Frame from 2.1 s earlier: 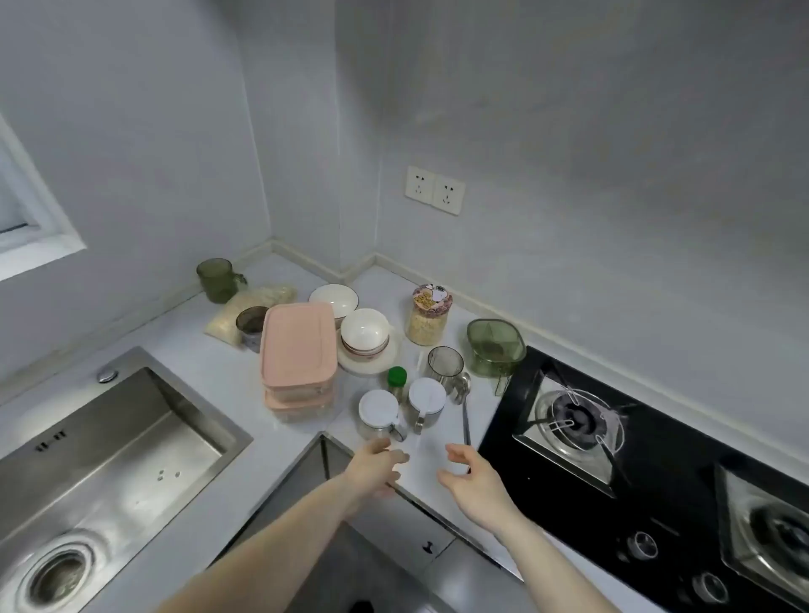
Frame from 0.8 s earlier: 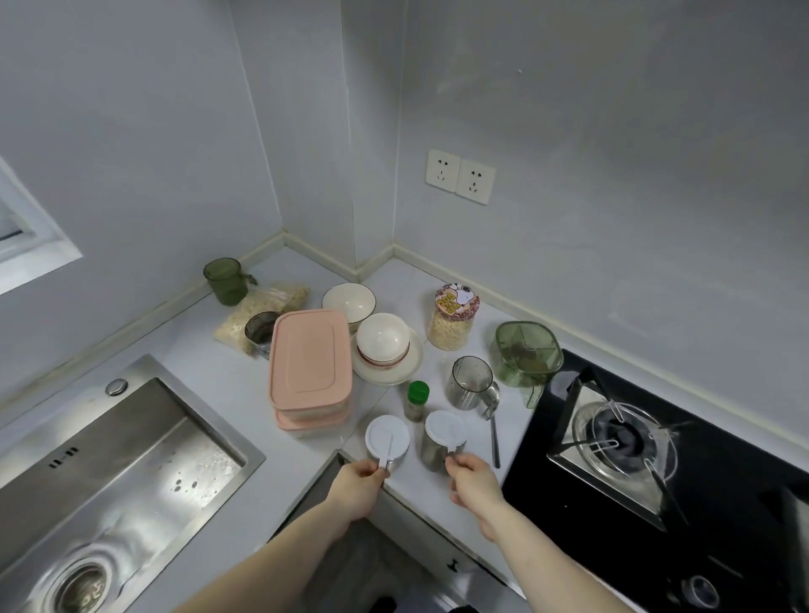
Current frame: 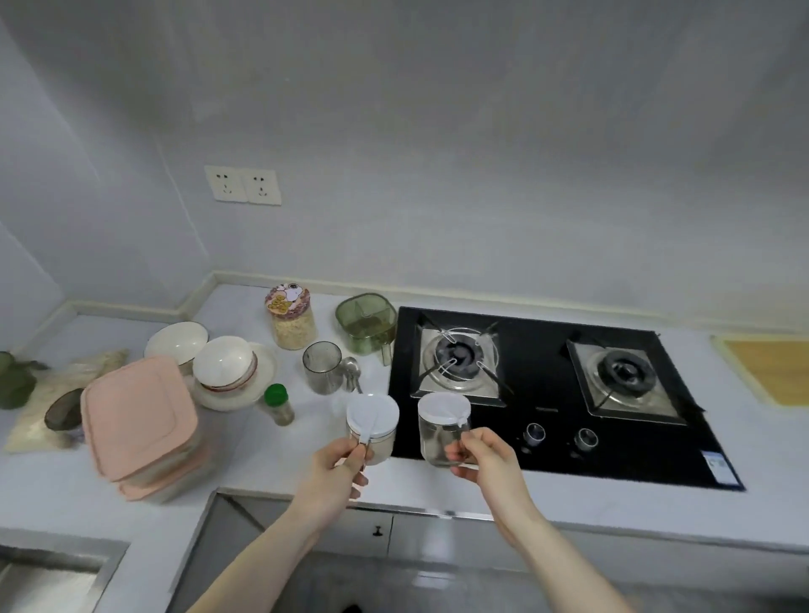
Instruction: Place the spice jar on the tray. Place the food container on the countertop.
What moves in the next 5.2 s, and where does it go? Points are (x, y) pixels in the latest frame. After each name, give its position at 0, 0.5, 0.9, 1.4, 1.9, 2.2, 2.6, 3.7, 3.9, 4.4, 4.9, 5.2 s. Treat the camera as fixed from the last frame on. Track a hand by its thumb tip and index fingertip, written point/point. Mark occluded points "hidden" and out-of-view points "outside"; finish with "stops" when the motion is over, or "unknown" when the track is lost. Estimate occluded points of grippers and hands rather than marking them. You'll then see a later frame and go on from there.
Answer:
white-lidded spice jar: (373, 427) (639, 475) outside outside outside outside outside (802, 358) (802, 358) (802, 358) (802, 358) hidden
white-lidded spice jar: (444, 427) (785, 536) outside outside outside outside outside outside outside outside outside hidden
left hand: (358, 449)/(371, 457) (620, 494)/(638, 516) outside outside outside outside outside outside outside outside outside/(808, 489) outside/(739, 590)
right hand: (466, 438)/(457, 452) outside outside outside outside outside outside outside outside outside outside (796, 548)/(754, 504)

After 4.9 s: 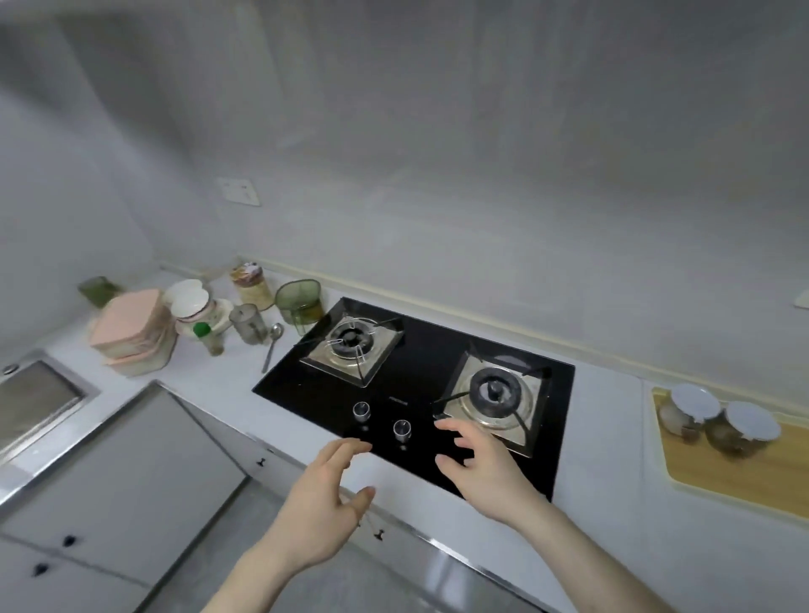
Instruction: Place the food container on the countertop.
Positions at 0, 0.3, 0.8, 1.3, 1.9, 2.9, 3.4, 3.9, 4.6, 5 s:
pink-lidded food container: (129, 321) (129, 321) (129, 321) (129, 321) (129, 321) (122, 329) (115, 327) (31, 338) (19, 363) (3, 381)
pink-lidded food container: (142, 358) (142, 358) (142, 358) (142, 358) (142, 358) (142, 358) (142, 358) (129, 342) (113, 363) (82, 364)
left hand: (372, 488)/(374, 448) (199, 506)/(201, 459) outside outside outside (76, 332)/(81, 349) (59, 321)/(81, 338) outside outside outside
right hand: (440, 454)/(434, 423) (276, 459)/(271, 421) (103, 422)/(97, 391) (39, 369)/(39, 348) (66, 339)/(76, 321) (109, 319)/(118, 312) (115, 318)/(121, 318) (122, 350)/(149, 348) (92, 381)/(110, 390) (69, 377)/(76, 382)

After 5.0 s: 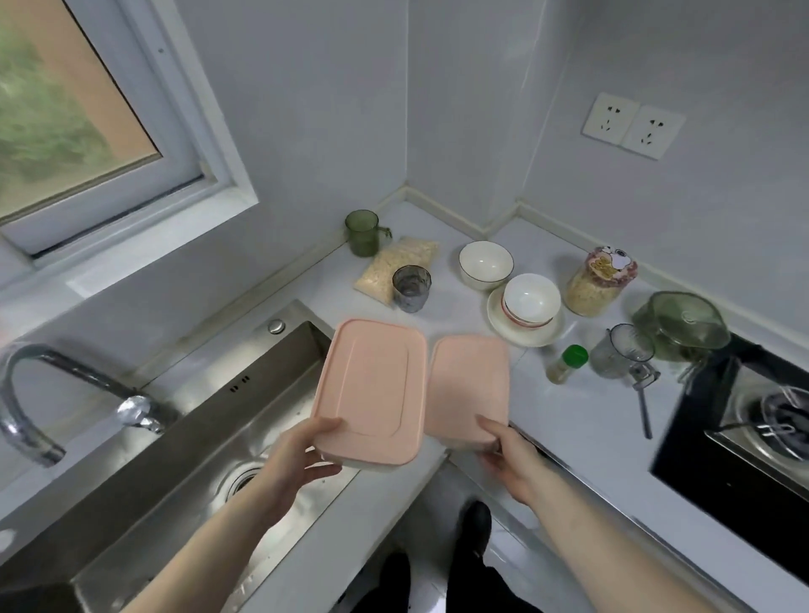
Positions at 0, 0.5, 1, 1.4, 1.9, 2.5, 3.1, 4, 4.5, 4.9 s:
pink-lidded food container: (372, 393) (486, 441) outside outside outside outside outside outside hidden outside
pink-lidded food container: (468, 391) (631, 539) outside hidden hidden hidden outside hidden hidden hidden
left hand: (336, 425)/(345, 426) (448, 486)/(448, 465) outside outside outside outside unknown
right hand: (475, 421)/(475, 426) (675, 607)/(655, 597) outside unknown

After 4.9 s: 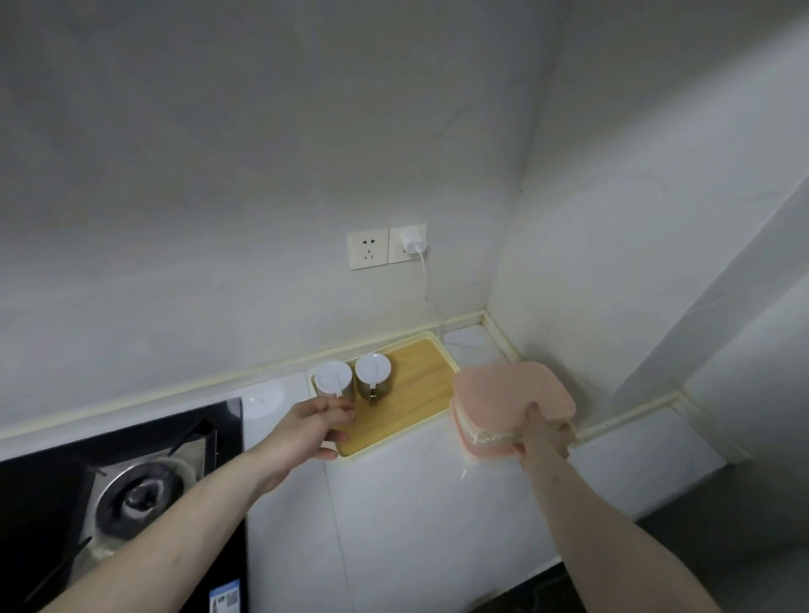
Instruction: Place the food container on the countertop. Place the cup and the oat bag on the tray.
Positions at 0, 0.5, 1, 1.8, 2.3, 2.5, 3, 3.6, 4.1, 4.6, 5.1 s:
left hand: (351, 415)/(356, 410) (350, 447)/(352, 439) outside unknown
right hand: (530, 401)/(557, 424) (502, 447)/(510, 462) (190, 612)/(187, 578) unknown

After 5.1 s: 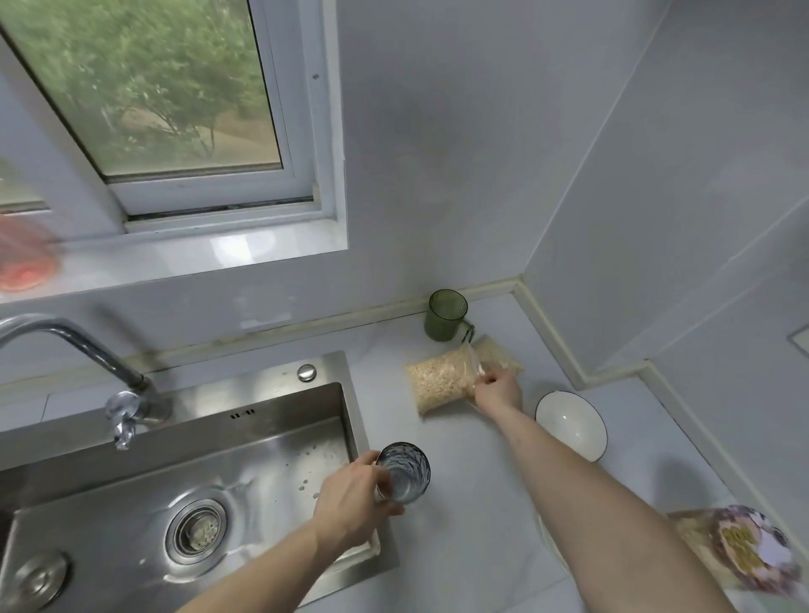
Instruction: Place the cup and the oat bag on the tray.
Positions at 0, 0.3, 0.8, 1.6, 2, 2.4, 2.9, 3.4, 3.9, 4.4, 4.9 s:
gray textured glass cup: (402, 473) (396, 481) (369, 551) outside hidden hidden hidden hidden hidden hidden hidden
clear bag of oats: (444, 379) (451, 403) (469, 563) hidden hidden hidden hidden hidden hidden hidden hidden
left hand: (405, 505)/(387, 489) (397, 519)/(378, 502) outside/(327, 595) outside unknown
right hand: (480, 383)/(476, 384) (465, 401)/(463, 405) (526, 587)/(517, 599) unknown

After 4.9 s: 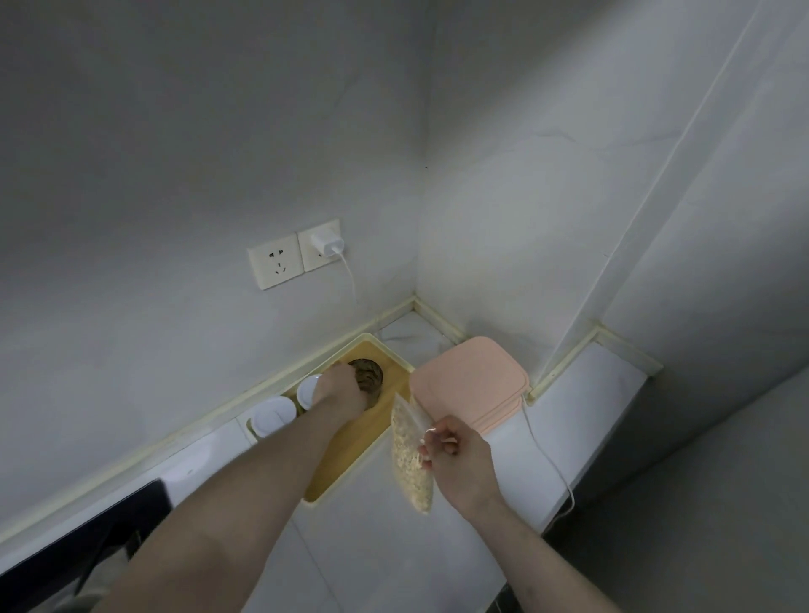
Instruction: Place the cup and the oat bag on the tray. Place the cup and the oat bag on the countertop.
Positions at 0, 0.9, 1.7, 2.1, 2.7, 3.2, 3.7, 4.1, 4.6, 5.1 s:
clear bag of oats: (411, 455) (417, 467) outside hidden hidden hidden hidden hidden hidden hidden
left hand: (363, 391)/(351, 390) (312, 482)/(325, 457) unknown
right hand: (434, 442)/(427, 442) (436, 459)/(439, 427) outside unknown

